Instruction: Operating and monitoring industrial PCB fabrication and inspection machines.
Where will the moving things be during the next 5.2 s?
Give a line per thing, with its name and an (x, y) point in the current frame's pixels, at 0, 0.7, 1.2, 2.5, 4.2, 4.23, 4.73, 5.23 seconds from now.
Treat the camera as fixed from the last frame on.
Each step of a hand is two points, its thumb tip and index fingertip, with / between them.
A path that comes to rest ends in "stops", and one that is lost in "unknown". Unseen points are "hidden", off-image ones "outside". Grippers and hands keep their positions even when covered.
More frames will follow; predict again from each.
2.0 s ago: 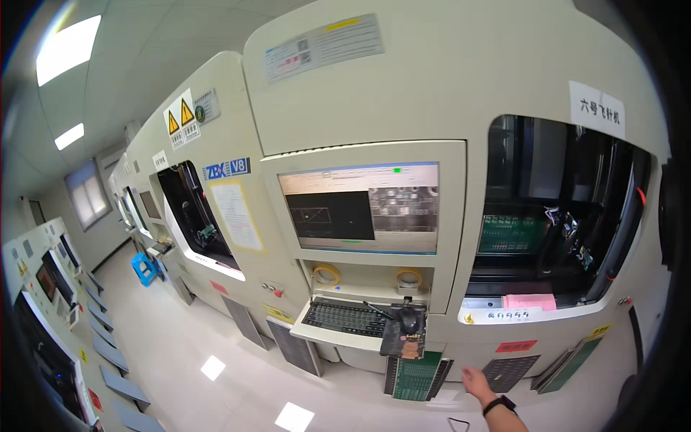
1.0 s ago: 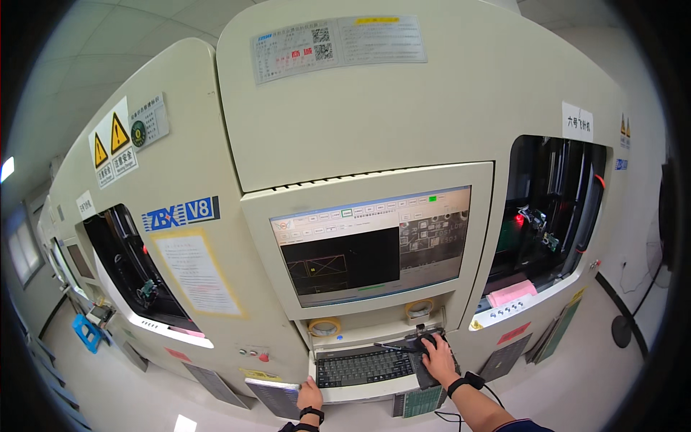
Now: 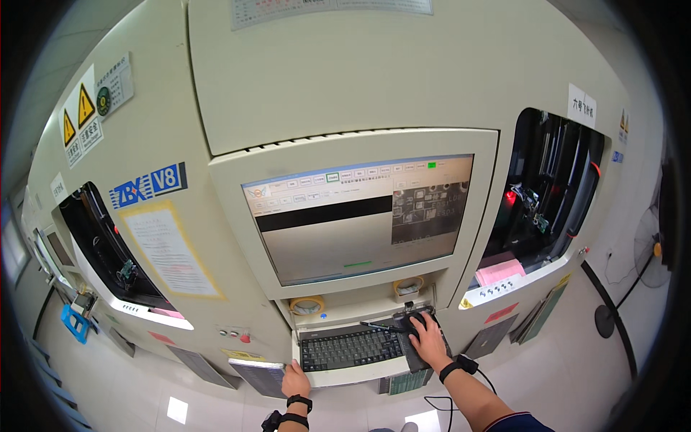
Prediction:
left hand: (294, 362)/(295, 371) (290, 363)/(291, 373) (286, 364)/(287, 373) (281, 366)/(283, 375) (281, 366)/(283, 375) (281, 366)/(283, 375) (277, 364)/(279, 371) (273, 364)/(272, 367)

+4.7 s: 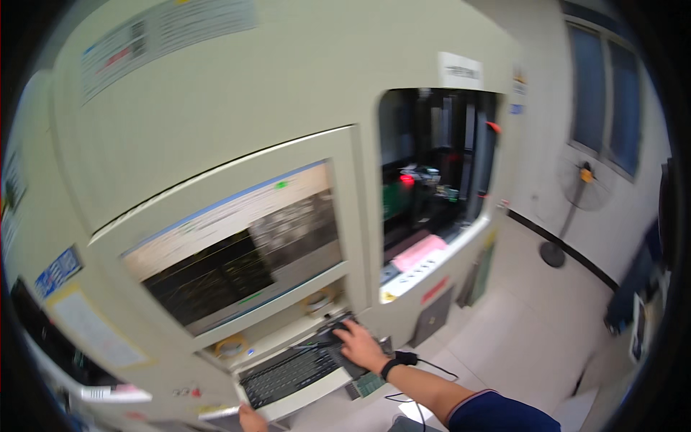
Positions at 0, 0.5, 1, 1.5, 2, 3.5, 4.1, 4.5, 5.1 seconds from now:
right hand: (346, 347)/(337, 330) (345, 348)/(338, 331) (346, 346)/(341, 328) (347, 347)/(339, 332) (347, 347)/(340, 332) (334, 370)/(326, 360) stops

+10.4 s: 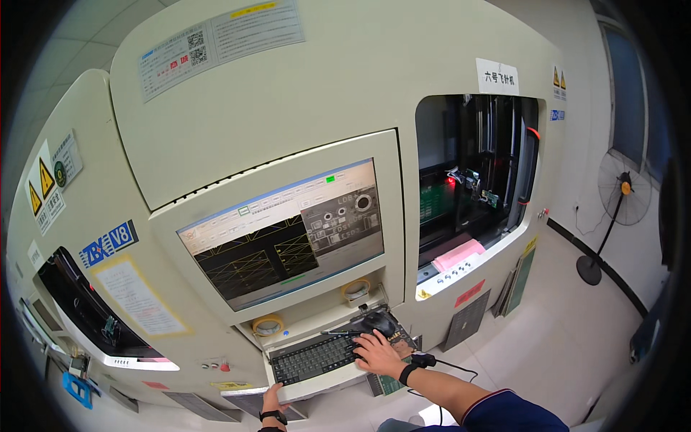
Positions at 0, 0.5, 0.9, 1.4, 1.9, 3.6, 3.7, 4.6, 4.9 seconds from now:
left hand: (279, 384)/(279, 384) (279, 384)/(279, 384) (279, 384)/(279, 384) (279, 383)/(278, 384) (277, 381)/(276, 384) (262, 381)/(272, 390) stops

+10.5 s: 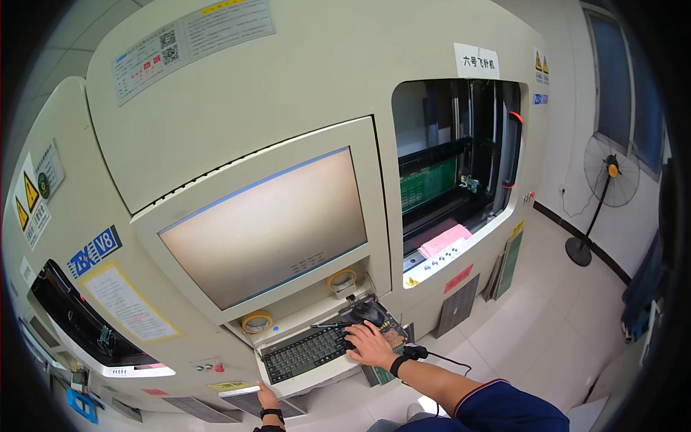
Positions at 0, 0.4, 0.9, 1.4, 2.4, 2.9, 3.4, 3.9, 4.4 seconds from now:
left hand: (255, 379)/(269, 387) (258, 379)/(265, 382) (256, 379)/(263, 386) (257, 378)/(267, 386) outside outside outside unknown

